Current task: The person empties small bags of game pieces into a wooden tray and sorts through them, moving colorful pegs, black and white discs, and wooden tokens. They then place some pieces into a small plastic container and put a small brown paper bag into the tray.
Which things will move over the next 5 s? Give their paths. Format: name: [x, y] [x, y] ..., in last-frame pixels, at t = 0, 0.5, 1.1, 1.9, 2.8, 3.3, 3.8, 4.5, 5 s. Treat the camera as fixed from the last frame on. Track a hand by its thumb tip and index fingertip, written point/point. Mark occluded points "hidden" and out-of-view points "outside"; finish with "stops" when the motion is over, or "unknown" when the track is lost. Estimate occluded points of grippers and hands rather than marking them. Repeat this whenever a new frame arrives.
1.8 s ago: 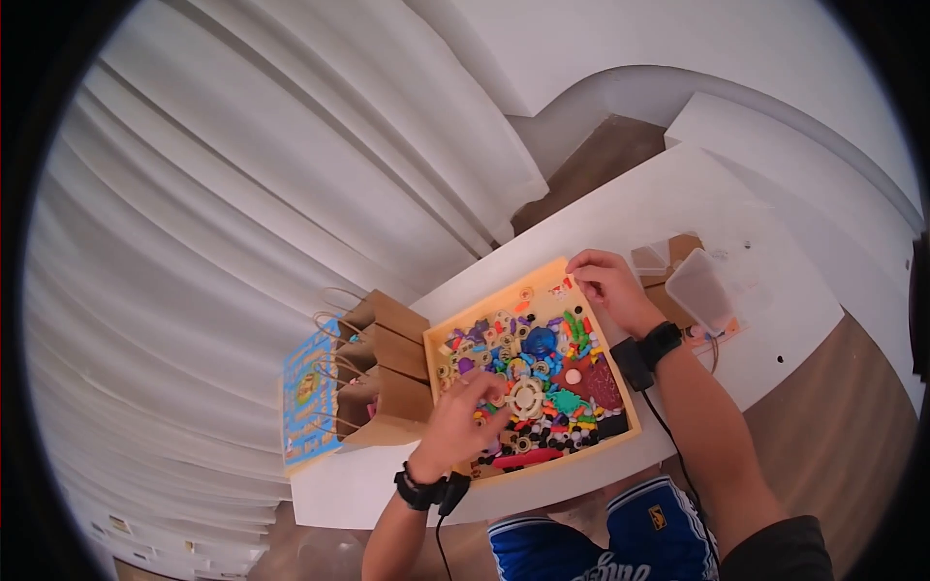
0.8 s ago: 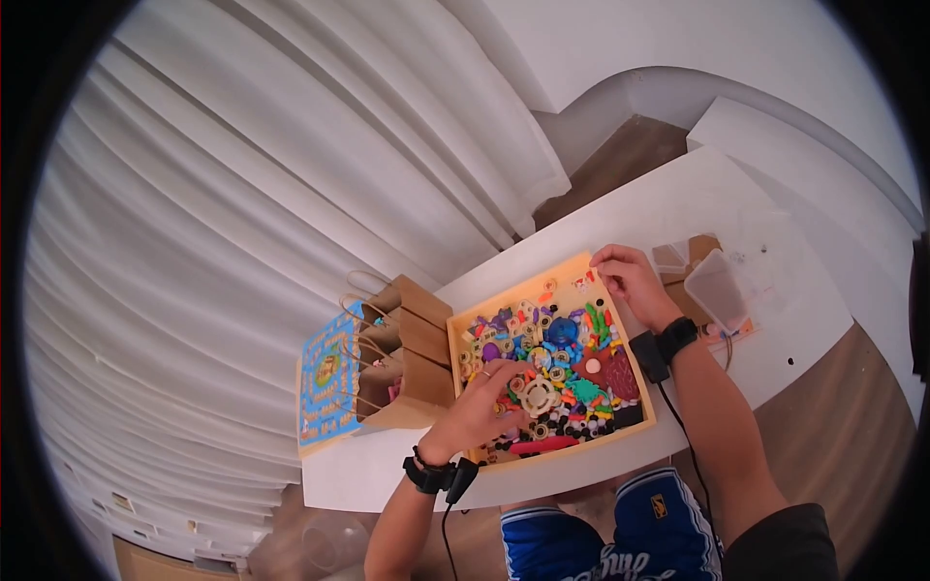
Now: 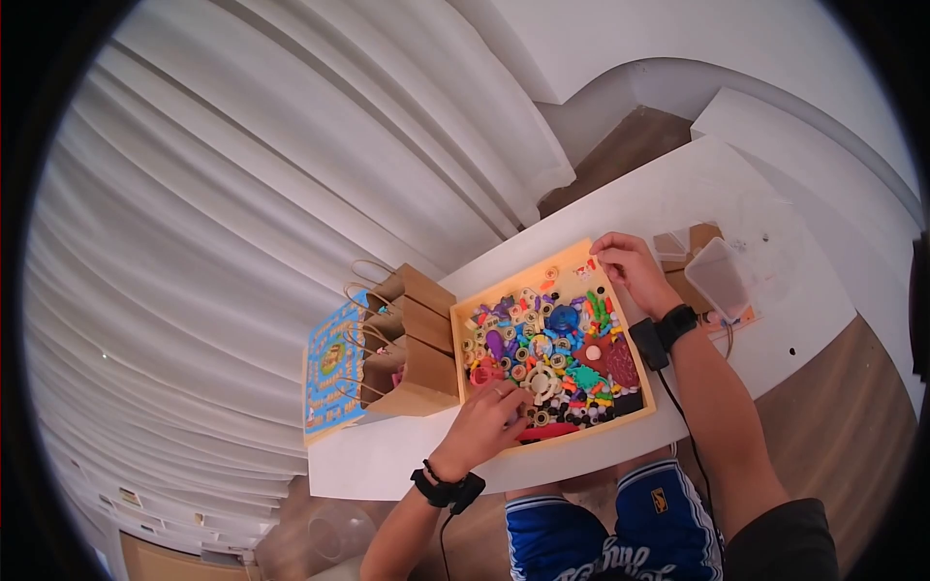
cream round wheel toy: [542, 382] [542, 382] [542, 382] [527, 383] [386, 323] hidden hidden hidden hidden
pink round toy: [487, 373] [492, 376] [533, 383] [506, 377] [360, 308] hidden hidden hidden hidden
left hand: [525, 420]/[527, 403] [483, 384]/[491, 365] [536, 394]/[533, 366] [520, 390]/[518, 369] [371, 313]/[358, 302] [478, 350]/[475, 327] [592, 371]/[611, 344] [611, 368]/[612, 352] [613, 379]/[621, 343]

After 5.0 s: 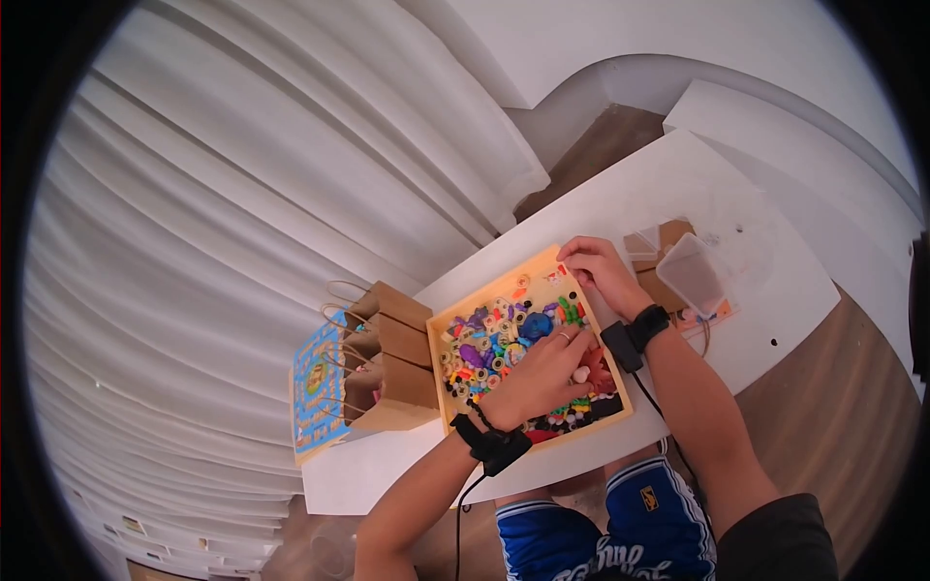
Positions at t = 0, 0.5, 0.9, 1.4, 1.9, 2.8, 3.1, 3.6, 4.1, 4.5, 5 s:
dark red wedge toy with white knob: [596, 370] [591, 376] [414, 331] [332, 317] [323, 312] hidden hidden hidden hidden hidden hidden
purple oval toy: [471, 356] [471, 356] [471, 356] [471, 356] [471, 356] [471, 356] [471, 356] [471, 356] [471, 356] [465, 331] [490, 320]
small dark purple toy: [477, 318] [477, 318] [477, 318] [477, 318] [477, 318] [477, 318] [477, 318] [477, 318] [477, 318] [450, 305] [415, 286]
left hand: [588, 383]/[593, 347] [576, 390]/[584, 364] [419, 348]/[413, 322] [331, 327]/[326, 307] [329, 322]/[321, 308] [334, 329]/[330, 322] [456, 380]/[454, 384] [455, 395]/[452, 405] [447, 404]/[443, 412] [443, 404]/[440, 409] [440, 404]/[440, 410]
right hand: [569, 259]/[562, 263] [568, 261]/[563, 264] [568, 261]/[564, 264] [569, 260]/[562, 263] [569, 261]/[563, 263] [570, 260]/[563, 263] [569, 261]/[562, 262] [567, 268]/[561, 267] [468, 369]/[458, 354] [451, 349]/[443, 338] [477, 341]/[470, 328]

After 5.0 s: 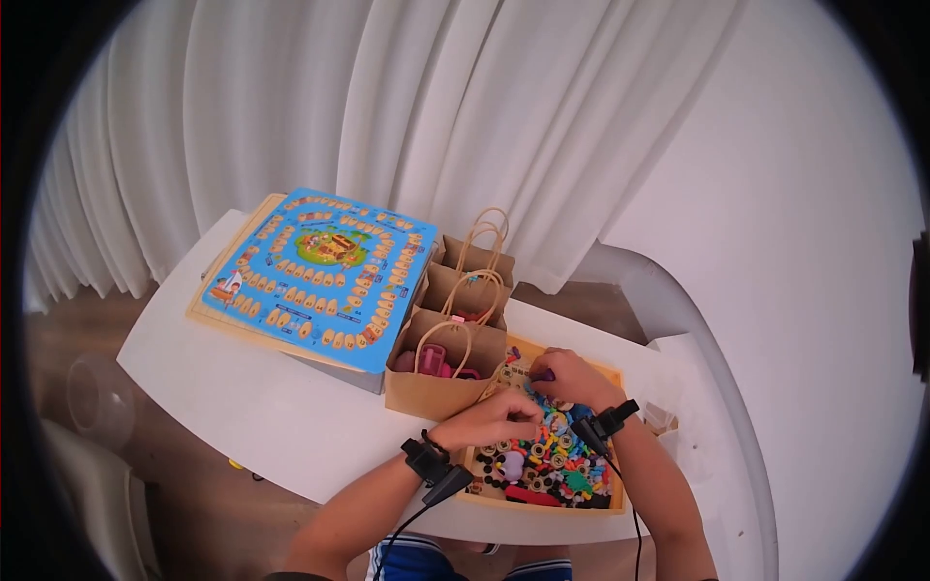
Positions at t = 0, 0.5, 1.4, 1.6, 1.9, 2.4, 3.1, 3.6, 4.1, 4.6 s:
purple oval toy: [542, 376] [545, 266] hidden hidden hidden hidden hidden hidden hidden hidden
small dark purple toy: [548, 304] [555, 261] hidden hidden hidden hidden hidden hidden hidden hidden
blue round toy: [581, 414] [581, 414] [582, 411] [582, 413] [588, 380] [519, 255] hidden hidden hidden hidden
right hand: [536, 387]/[533, 371] [530, 257]/[533, 251] [583, 413]/[578, 396] [580, 422]/[576, 400] [595, 387]/[581, 368] [529, 253]/[526, 238] [581, 445]/[577, 423] [568, 429]/[572, 418] [543, 441]/[541, 424] [523, 465]/[519, 457]

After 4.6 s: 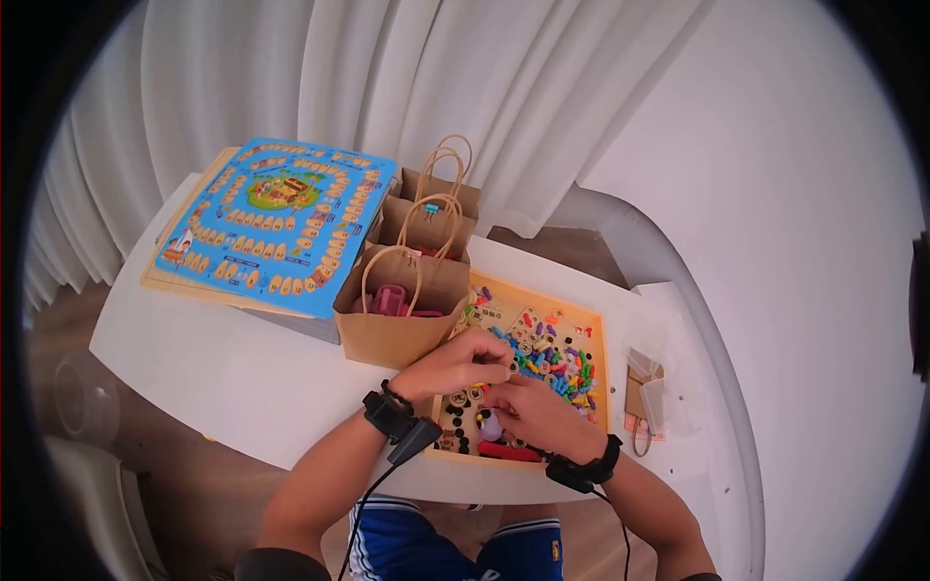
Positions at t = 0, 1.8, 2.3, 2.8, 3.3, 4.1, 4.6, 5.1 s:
lavender rounded toy: [491, 424] [577, 382] [584, 385] [590, 382] [579, 393] [441, 284] hidden hidden
pale blue ring toy: hidden [525, 392] [525, 392] [525, 392] [525, 392] [522, 393] [521, 393] [540, 282]
right hand: [497, 416]/[492, 408] [568, 390]/[555, 385] [577, 382]/[557, 374] [584, 381]/[566, 373] [568, 378]/[559, 368] [480, 247]/[454, 248] [533, 396]/[529, 379] [547, 281]/[546, 273]

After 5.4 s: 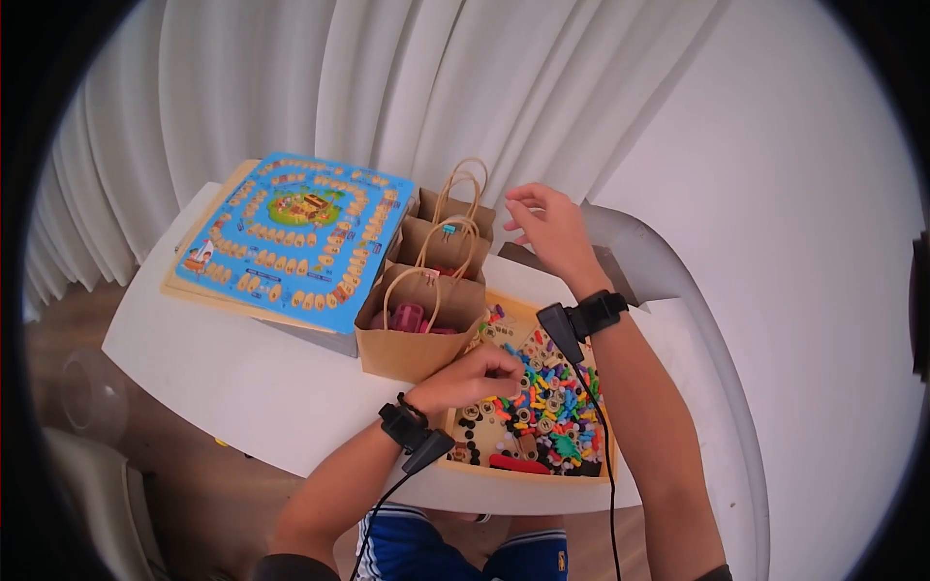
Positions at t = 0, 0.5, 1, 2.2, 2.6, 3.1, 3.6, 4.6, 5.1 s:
long red toy: [519, 465] [519, 465] [520, 433] hidden hidden hidden hidden hidden hidden
teal green turtle-shaped toy: [564, 446] hidden hidden [572, 452] [578, 329] hidden hidden hidden hidden
small brown piece: [527, 443] [527, 443] [527, 443] [527, 443] [527, 443] [527, 443] [527, 443] [527, 443] [517, 369]
left hand: [519, 391]/[502, 394] [519, 393]/[501, 394] [518, 392]/[500, 394] [518, 392]/[500, 394] [524, 394]/[498, 391] [519, 393]/[502, 395] [520, 390]/[495, 390] [525, 389]/[492, 391] [545, 428]/[539, 413]
right hand: [513, 206]/[513, 202] [536, 447]/[530, 427] [523, 446]/[524, 432] [565, 458]/[564, 437] [573, 336]/[572, 329] [547, 252]/[546, 246] [646, 350]/[641, 352] [634, 345]/[627, 352] [635, 346]/[629, 353]

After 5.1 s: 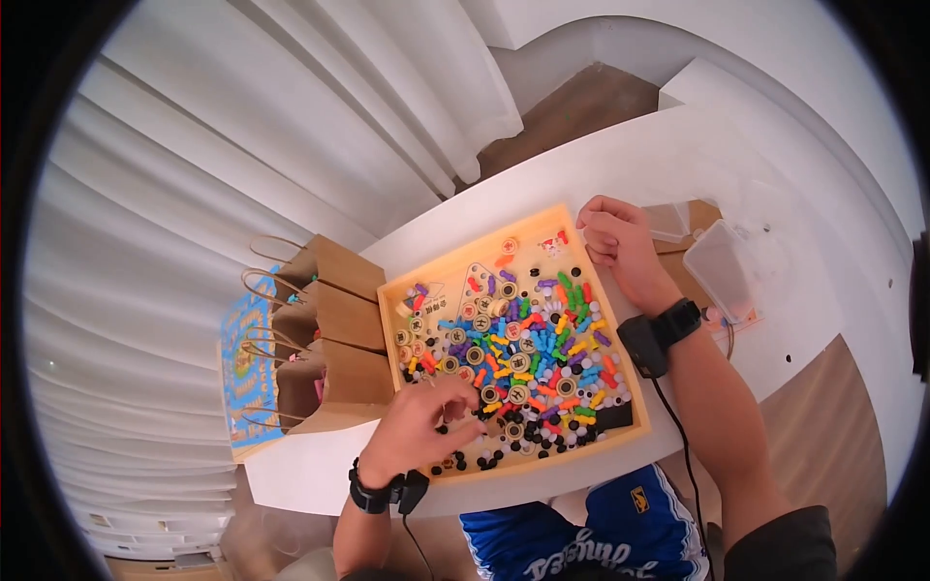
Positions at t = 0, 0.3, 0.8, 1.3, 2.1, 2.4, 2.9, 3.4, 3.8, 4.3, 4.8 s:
small brown piece: [378, 396] [301, 369] [193, 317] [261, 285] hidden hidden hidden hidden hidden hidden hidden
left hand: [480, 425]/[466, 410] [503, 437]/[497, 414] [204, 316]/[201, 302] [259, 286]/[259, 280] [255, 289]/[256, 280] [173, 345]/[175, 345] [403, 385]/[404, 393] [410, 386]/[412, 396] [402, 393]/[384, 399] [397, 396]/[381, 399] [381, 401]/[398, 399]
right hand: [587, 213]/[586, 229] [588, 214]/[588, 229] [590, 213]/[591, 228] [589, 215]/[591, 229] [588, 215]/[591, 228] [588, 216]/[593, 229] [585, 217]/[586, 229] [584, 216]/[583, 229] [582, 214]/[584, 228] [578, 224]/[576, 236] [498, 342]/[484, 308]

